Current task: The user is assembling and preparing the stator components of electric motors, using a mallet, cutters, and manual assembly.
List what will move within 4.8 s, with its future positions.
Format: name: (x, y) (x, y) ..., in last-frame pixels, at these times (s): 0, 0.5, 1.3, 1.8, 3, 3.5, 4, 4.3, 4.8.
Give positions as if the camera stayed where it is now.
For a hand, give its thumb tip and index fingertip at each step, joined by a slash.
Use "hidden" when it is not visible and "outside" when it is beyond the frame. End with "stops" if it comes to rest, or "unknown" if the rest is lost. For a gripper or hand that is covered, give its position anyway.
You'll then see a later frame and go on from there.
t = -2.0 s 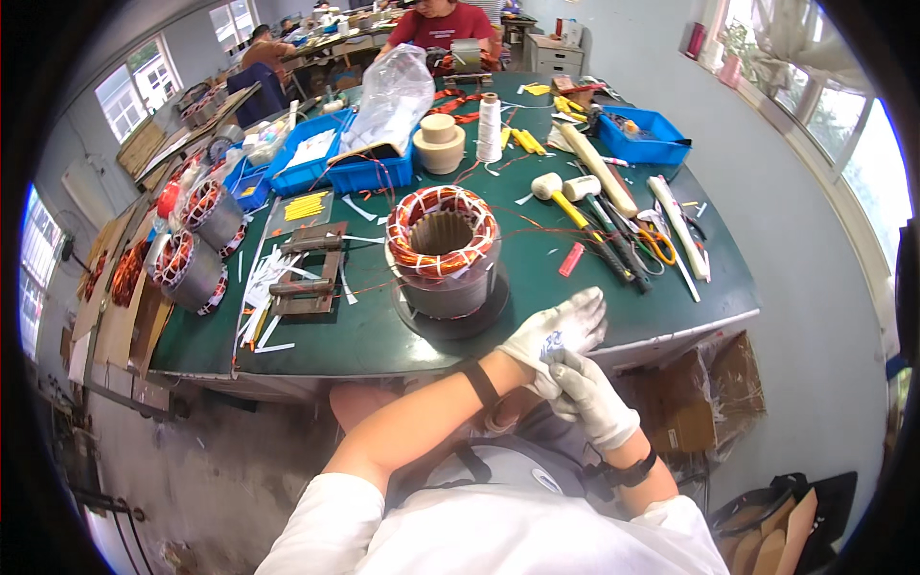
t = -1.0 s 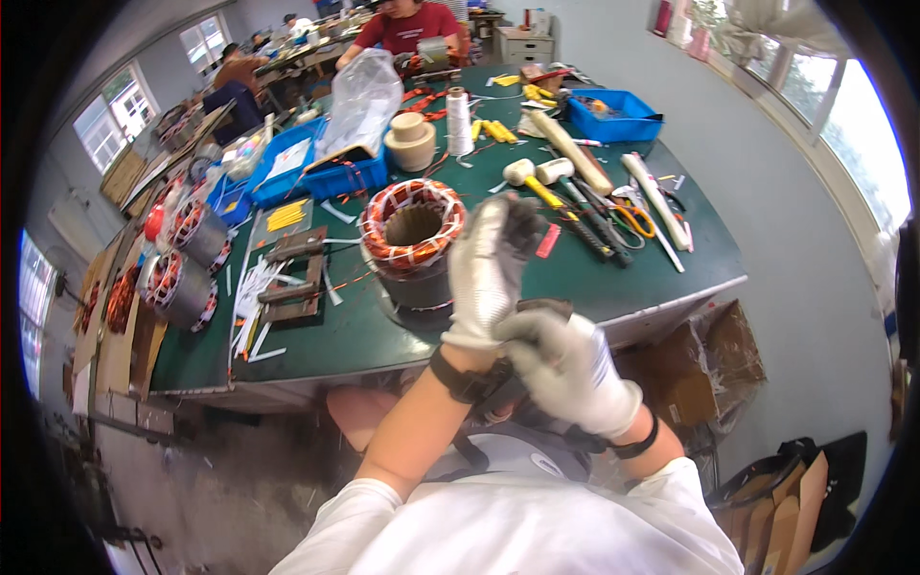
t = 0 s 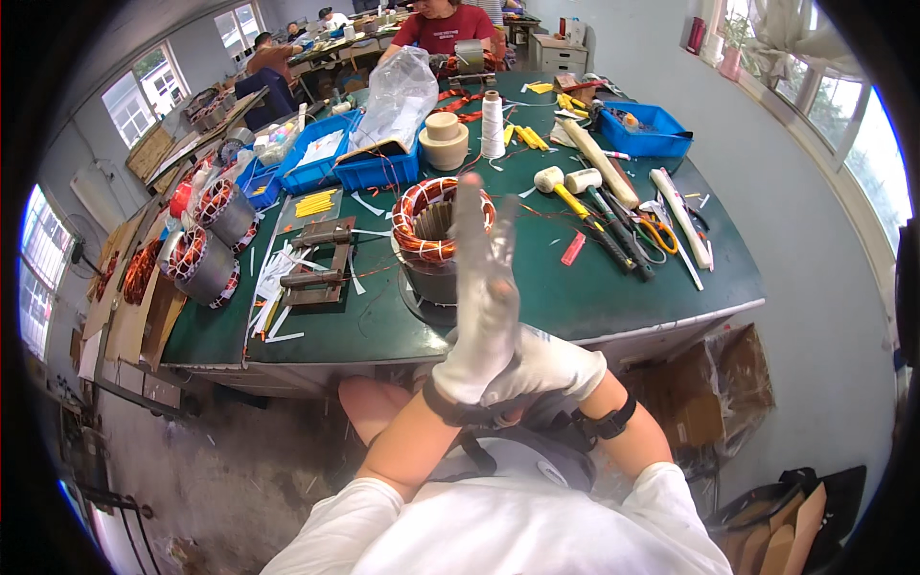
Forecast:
copper-wound motor stator: (434, 237) (459, 232) (462, 260) (465, 253) (470, 256) (459, 268) (447, 268) (455, 265) (446, 275)
yellow-handled mallet: (581, 210) (581, 210) (564, 189) (615, 55) (459, 75) (431, 129) (424, 39) (423, 128) (401, 75)
left hand: (486, 284)/(459, 183) (473, 262)/(456, 232) (489, 312)/(466, 273) (451, 328)/(404, 230) (474, 311)/(416, 222) (427, 305)/(433, 221) (453, 323)/(394, 232) (435, 314)/(416, 214) (461, 332)/(387, 254)
right hand: (486, 403)/(460, 343) (618, 273)/(627, 242) (623, 291)/(623, 255) (672, 209)/(671, 214) (555, 273)/(545, 201) (551, 296)/(525, 279) (569, 193)/(559, 191) (550, 312)/(513, 264) (565, 200)/(526, 231)

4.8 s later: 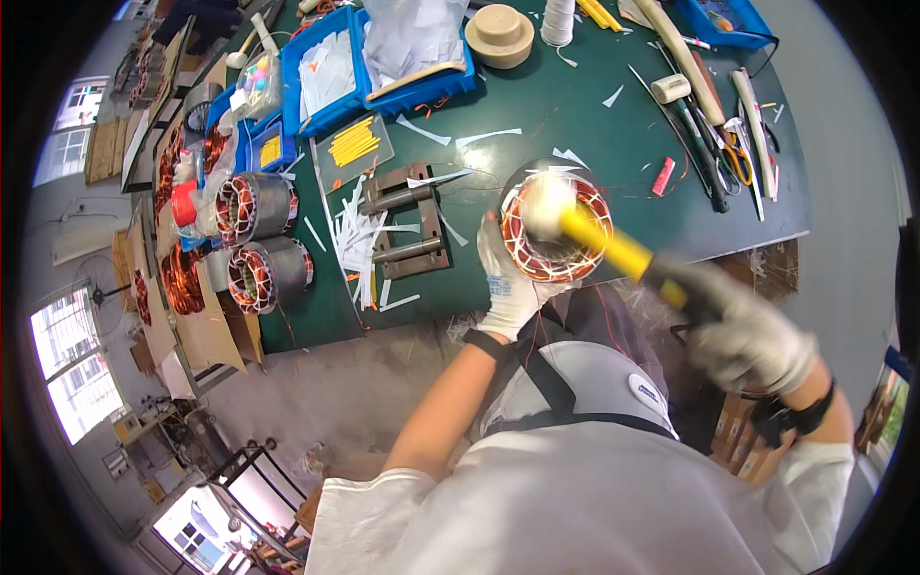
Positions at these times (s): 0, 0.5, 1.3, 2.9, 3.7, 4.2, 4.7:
copper-wound motor stator: (555, 224) (558, 224) (553, 224) (565, 209) (578, 202) (574, 206) (567, 208)
yellow-handled mallet: (611, 247) (690, 112) (620, 186) (607, 259) (631, 232) (600, 265) (609, 230)
left hand: (578, 286)/(493, 218) (554, 295)/(481, 199) (548, 287)/(472, 190) (555, 267)/(502, 166) (581, 266)/(507, 178) (589, 260)/(505, 190) (566, 272)/(487, 183)
right hand: (710, 353)/(665, 285) (763, 279)/(747, 241) (722, 307)/(693, 239) (695, 345)/(670, 279) (719, 300)/(728, 248) (677, 373)/(652, 303) (709, 334)/(679, 264)

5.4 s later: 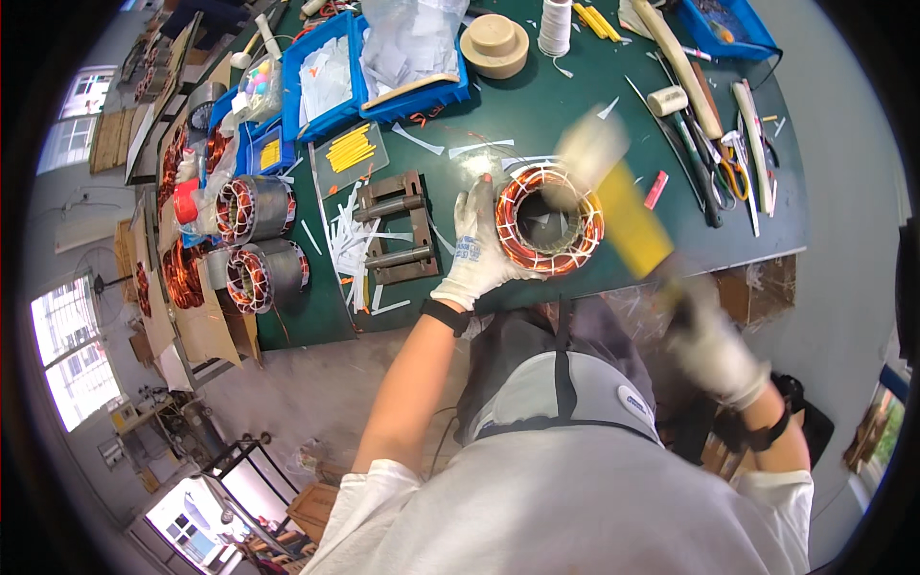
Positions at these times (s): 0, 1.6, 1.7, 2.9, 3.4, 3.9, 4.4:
yellow-handled mallet: (630, 218) (666, 152) stops
white plastic rod: (756, 145) (756, 145) (756, 145) (587, 199) (593, 189) (646, 207) (657, 195)
left hand: (541, 279)/(479, 182) (250, 247)/(277, 220) (225, 272)/(244, 239) (508, 226)/(500, 193) (544, 275)/(501, 218) (528, 210)/(527, 172) (533, 260)/(483, 192)
right hand: (685, 315)/(694, 244) (771, 101)/(748, 83) (777, 98)/(758, 83) (618, 280)/(621, 269) (615, 276)/(615, 267) (597, 291)/(601, 282) (611, 272)/(619, 262)

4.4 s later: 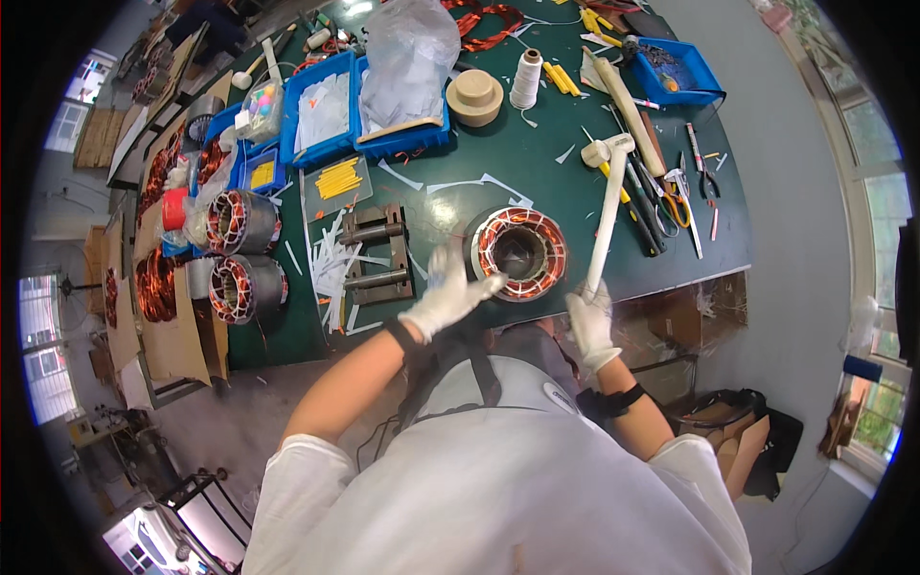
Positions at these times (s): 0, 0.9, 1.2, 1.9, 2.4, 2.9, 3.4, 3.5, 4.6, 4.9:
white plastic rod: (608, 218) (569, 238) (567, 241) (686, 188) (703, 189) stops
orange and green scissors: (674, 204) (674, 204) (674, 204) (674, 204) (674, 204) (675, 195) (605, 268) (585, 274) (572, 218) (578, 221)
left hand: (500, 280)/(458, 220) (475, 283)/(444, 227) (494, 245)/(484, 203) (475, 285)/(472, 266) (518, 172)/(511, 173) (497, 248)/(521, 219) (512, 246)/(541, 225) (513, 239)/(539, 221) (485, 240)/(469, 208) (489, 235)/(481, 200)
right hand: (570, 292)/(576, 283) (557, 316)/(566, 311) (546, 322)/(555, 314) (677, 231)/(688, 231) (654, 223)/(660, 201) (668, 220)/(675, 202) (581, 301)/(594, 287) (554, 311)/(573, 288) (555, 259)/(564, 229) (564, 265)/(571, 240)

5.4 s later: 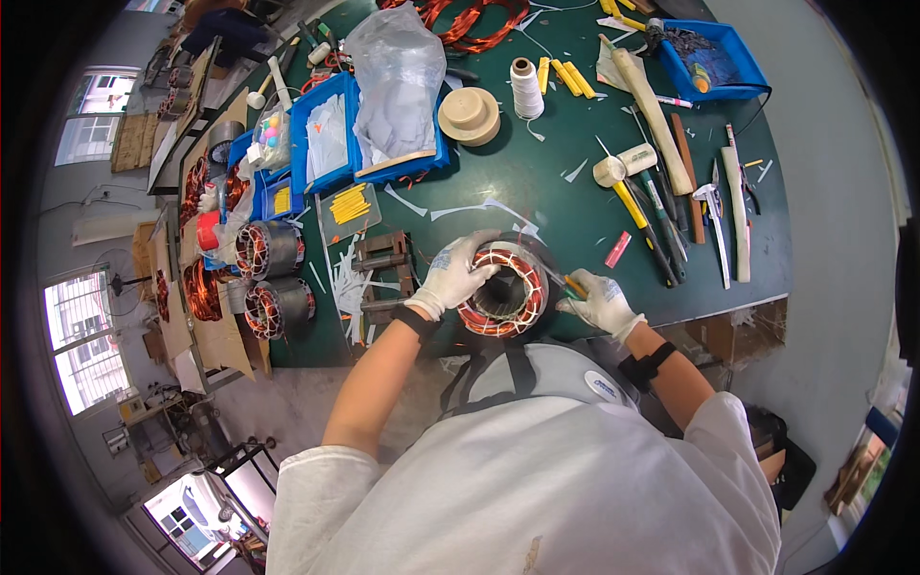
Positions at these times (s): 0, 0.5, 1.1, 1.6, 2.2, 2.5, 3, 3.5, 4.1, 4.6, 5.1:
copper-wound motor stator: (502, 287) (503, 294) (503, 293) (515, 299) (505, 296) (504, 297) (517, 299) (509, 294) stops
orange and green scissors: (563, 282) (583, 313) (559, 311) (595, 316) (566, 295) (563, 295) (610, 313) (565, 282) (607, 286) (617, 258) (617, 258)
left hand: (493, 270)/(497, 235) (485, 284)/(475, 220) (480, 274)/(493, 246) (497, 281)/(477, 236) (516, 280)/(529, 233) (514, 280)/(525, 230) (527, 305)/(545, 236) (503, 238)/(504, 242) (499, 263)/(492, 236) (394, 234)/(401, 224) (464, 347)/(472, 320)
right hand: (556, 307)/(570, 282) (574, 337)/(590, 313) (546, 325)/(563, 312) (579, 335)/(594, 316) (561, 319)/(576, 293) (552, 316)/(567, 294) (595, 332)/(614, 314) (558, 306)/(573, 281) (595, 307)/(615, 291) (561, 321)/(567, 273) (570, 329)/(568, 319)

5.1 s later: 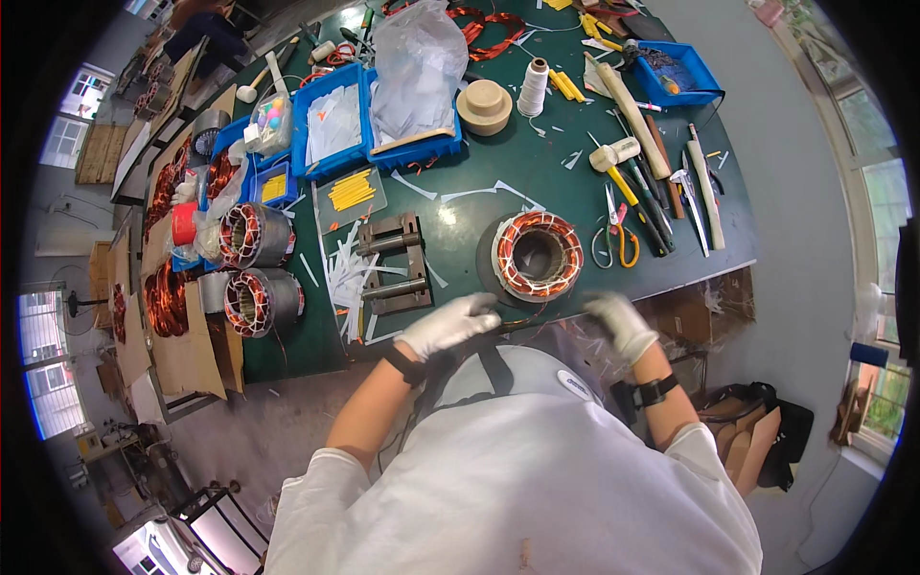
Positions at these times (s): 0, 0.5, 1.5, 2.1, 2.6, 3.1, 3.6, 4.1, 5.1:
left hand: (495, 315)/(492, 297) (435, 344)/(436, 346) (350, 454)/(353, 451) (509, 386)/(515, 365) (557, 266)/(546, 250) (407, 333)/(380, 338) (508, 312)/(497, 296) (531, 377)/(532, 372) (522, 314)/(534, 308)
right hand: (588, 295)/(583, 290) (575, 342)/(570, 348) (728, 455)/(731, 450) (613, 253)/(604, 236) (588, 228)/(558, 212) (574, 264)/(584, 230) (546, 312)/(555, 280) (584, 352)/(582, 354) (599, 299)/(595, 297)

